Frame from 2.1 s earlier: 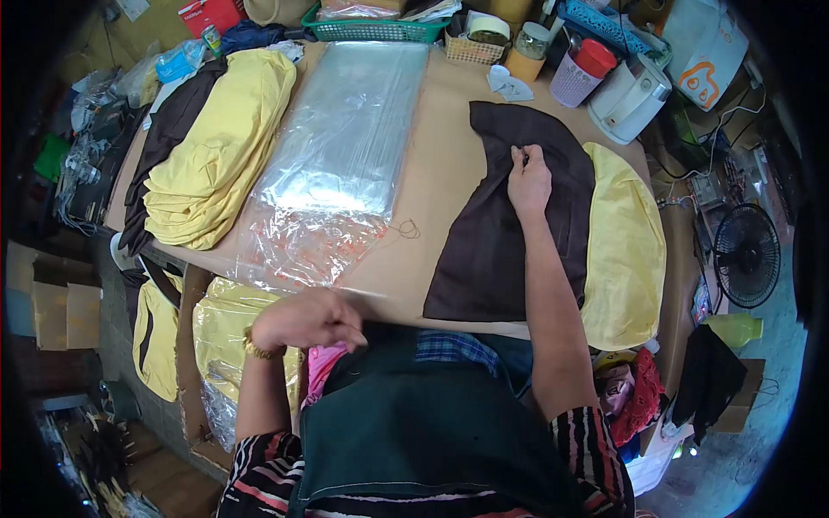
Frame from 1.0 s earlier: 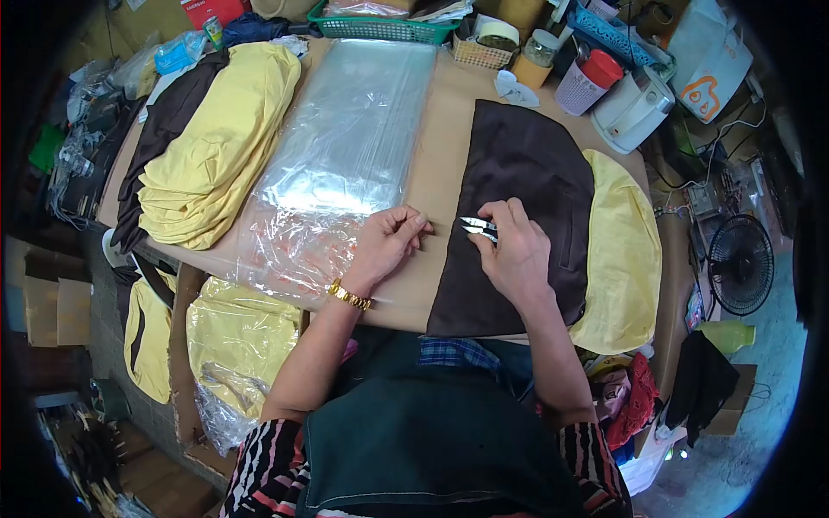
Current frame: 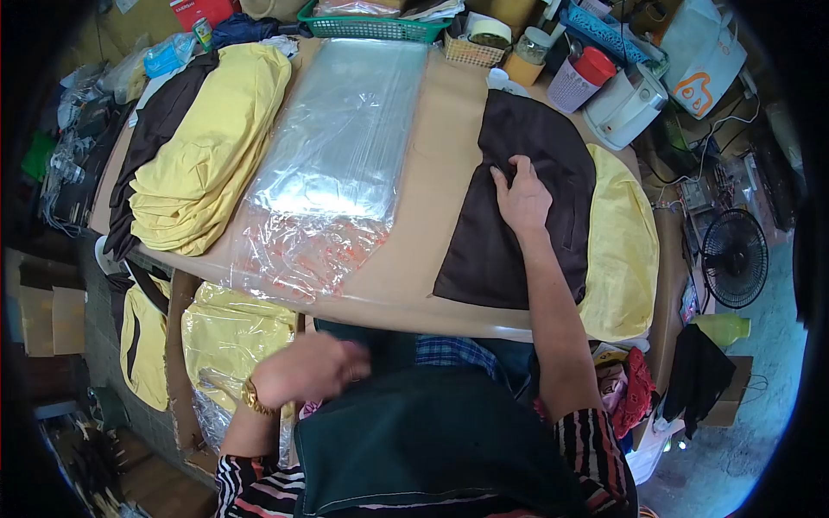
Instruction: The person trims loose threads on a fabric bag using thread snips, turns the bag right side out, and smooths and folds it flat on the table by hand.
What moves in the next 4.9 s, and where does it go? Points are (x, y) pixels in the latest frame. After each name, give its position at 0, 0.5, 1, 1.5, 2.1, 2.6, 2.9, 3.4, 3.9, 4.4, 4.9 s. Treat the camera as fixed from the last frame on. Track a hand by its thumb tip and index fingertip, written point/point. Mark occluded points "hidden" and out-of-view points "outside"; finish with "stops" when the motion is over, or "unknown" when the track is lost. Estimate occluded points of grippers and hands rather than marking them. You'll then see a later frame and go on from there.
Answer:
black thread snips: (496, 190) (504, 176) (500, 173) (497, 173) (453, 259) (516, 188) (510, 178) (500, 184) (515, 180) (512, 179) (504, 179)
left hand: (363, 389)/(366, 372) (442, 248)/(429, 254) (415, 236)/(417, 243) (418, 266)/(407, 275) (413, 255)/(417, 263) (359, 222)/(404, 233) (453, 171)/(432, 149) (441, 161)/(434, 165) (414, 165)/(419, 178) (459, 184)/(456, 194) (433, 171)/(439, 176)
right hand: (495, 172)/(515, 162) (488, 172)/(508, 164) (488, 169)/(508, 165) (486, 170)/(507, 164) (454, 267)/(460, 251) (496, 190)/(520, 168) (498, 174)/(511, 166) (493, 183)/(503, 176) (503, 173)/(515, 173) (501, 172)/(512, 176) (491, 174)/(505, 169)

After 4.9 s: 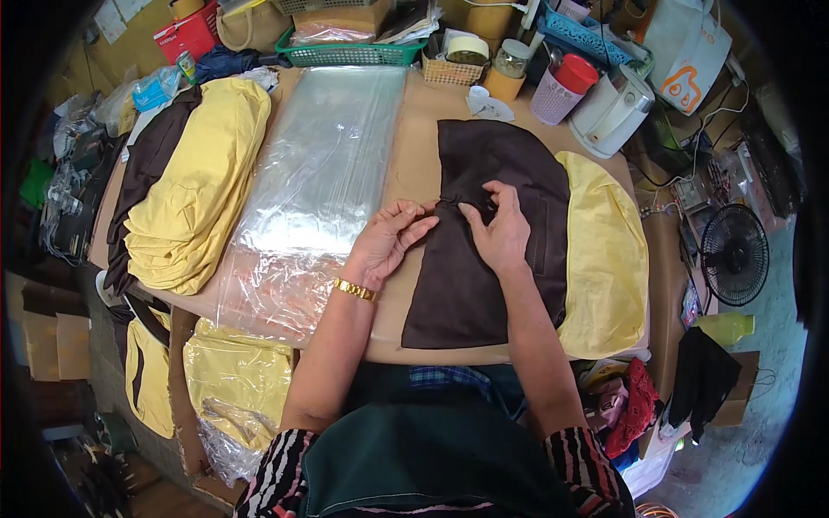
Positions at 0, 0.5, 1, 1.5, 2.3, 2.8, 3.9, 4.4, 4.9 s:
yellow fabric bag with dark brown lining: (534, 243) (526, 237) (529, 242) (531, 242) (538, 230) (531, 247) (521, 252) (516, 261) (520, 267)
black thread snips: (484, 206) (449, 220) (467, 203) (488, 192) (489, 191) (440, 319) (436, 334) (449, 318) (411, 333)
left hand: (411, 204)/(417, 209) (412, 212)/(415, 216) (422, 219)/(420, 229) (337, 395)/(333, 390) (320, 433)/(313, 426) (416, 343)/(423, 323) (388, 314)/(392, 312) (374, 315)/(383, 325) (385, 317)/(395, 327)
right hand: (471, 201)/(485, 195) (450, 225)/(454, 212) (461, 209)/(476, 191) (478, 192)/(494, 182) (486, 194)/(492, 185) (425, 325)/(431, 316) (430, 333)/(430, 325) (434, 327)/(443, 310) (422, 344)/(430, 341)

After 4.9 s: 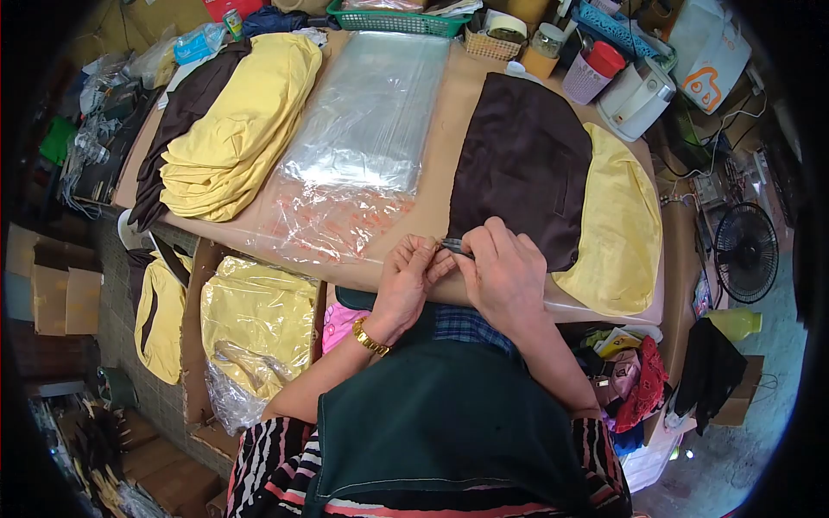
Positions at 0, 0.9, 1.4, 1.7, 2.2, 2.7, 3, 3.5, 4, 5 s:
yellow fabric bag with dark brown lining: (554, 194) (555, 195) (565, 206) (558, 206) (566, 206) (528, 227) (523, 238) (524, 116) (455, 134) (455, 179)
black thread snips: (455, 245) (454, 251) (524, 162) (517, 162) (506, 163) (496, 165) (540, 105) (547, 108) (555, 112) (555, 112)
left hand: (427, 236)/(435, 247) (428, 237)/(443, 244) (444, 288)/(448, 305) (404, 239)/(411, 277) (457, 217)/(459, 180) (397, 282)/(399, 287) (363, 294)/(378, 287) (248, 314)/(241, 222) (443, 306)/(447, 271) (472, 228)/(486, 197)
right hand: (463, 259)/(473, 252) (465, 263)/(475, 256) (514, 169)/(523, 157) (509, 162)/(525, 146) (524, 149)/(543, 149) (487, 171)/(504, 172) (530, 105)/(545, 104) outside (607, 146)/(600, 141) (526, 261)/(531, 244)

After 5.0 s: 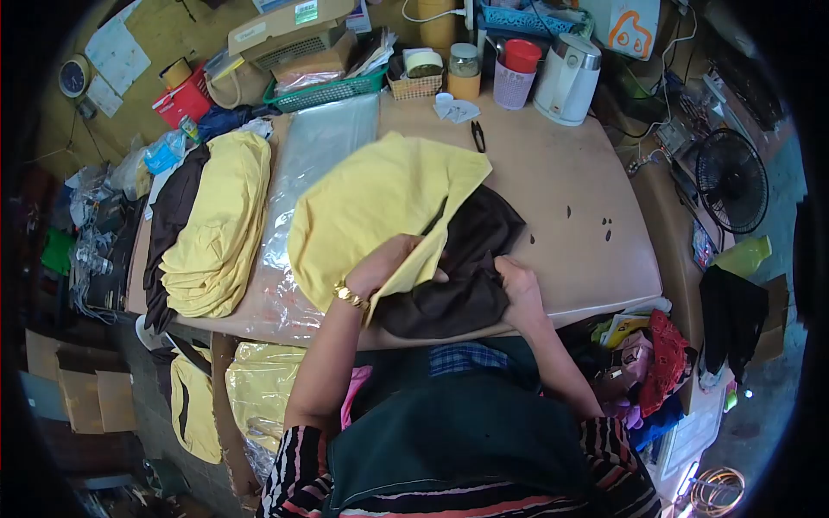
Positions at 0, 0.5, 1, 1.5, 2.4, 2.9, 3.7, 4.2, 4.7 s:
yellow fabric bag with dark brown lining: (402, 233) (405, 237) (387, 238) (395, 250) (424, 123) (508, 160) (440, 221) (494, 277) (470, 225)
left hand: (429, 273)/(436, 240) (450, 285)/(452, 278) (429, 286)/(434, 266) (380, 282)/(378, 263) (411, 248)/(402, 248) (403, 247)/(404, 240) (397, 220)/(376, 202) (400, 280)/(400, 248) (329, 281)/(324, 250)
right hand: (491, 286)/(491, 269) (440, 249)/(441, 221) (435, 305)/(437, 263) (448, 308)/(456, 287) (430, 153)/(432, 131) (505, 99)/(490, 86) (429, 255)/(450, 240) (562, 284)/(568, 265) (589, 217)/(592, 166)

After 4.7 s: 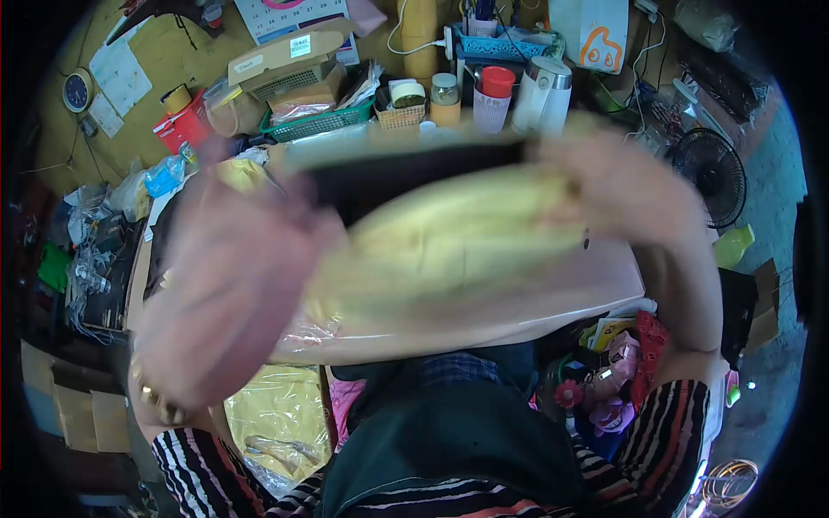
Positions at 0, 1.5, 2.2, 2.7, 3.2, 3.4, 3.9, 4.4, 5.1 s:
yellow fabric bag with dark brown lining: (440, 227) (424, 230) (422, 233) (439, 232) (460, 239) (461, 241) (473, 234) (478, 242) (473, 252)
left hand: (327, 275)/(322, 250) (424, 272)/(421, 259) (436, 265)/(436, 255) (370, 290)/(363, 289) (418, 298)/(414, 300) (424, 303)/(419, 299) (428, 310)/(411, 319) (438, 323)/(415, 329) (433, 333)/(410, 325)
right hand: (546, 215)/(547, 173) (421, 318)/(438, 275) (431, 320)/(442, 278) (475, 272)/(479, 262) (436, 307)/(442, 281) (437, 311)/(436, 299) (443, 305)/(452, 300) (439, 308)/(450, 309) (436, 315)/(446, 314)

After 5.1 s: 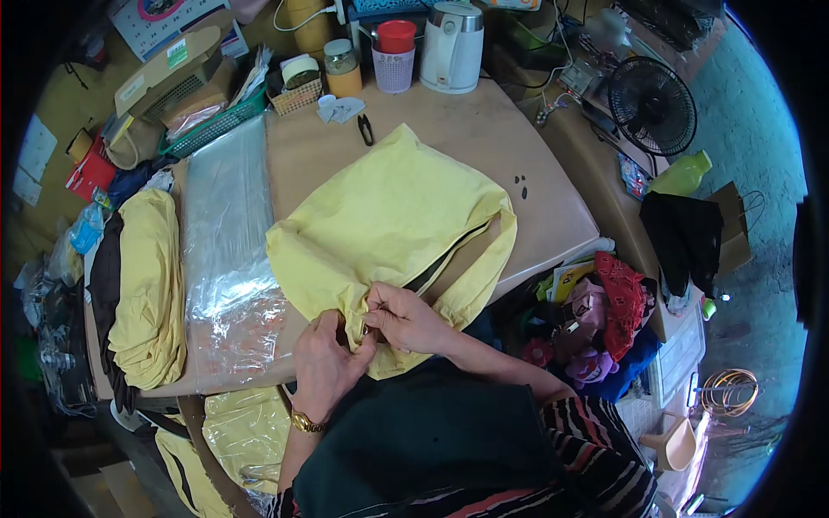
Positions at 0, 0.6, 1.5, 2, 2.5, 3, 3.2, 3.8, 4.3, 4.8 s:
yellow fabric bag with dark brown lining: (391, 236) (390, 245) (370, 236) (368, 236) (369, 235) (371, 235) (371, 234) (352, 246) (342, 232) (325, 226)
left hand: (368, 336)/(341, 334) (333, 346)/(315, 355) outside unknown
right hand: (365, 317)/(376, 314) (487, 218)/(499, 217) (491, 214)/(492, 218) (492, 215)/(494, 220) (494, 212)/(494, 217) (489, 215)/(491, 218) (495, 218)/(495, 221) (419, 302)/(419, 294) (416, 248)/(421, 254) (408, 241)/(413, 243)

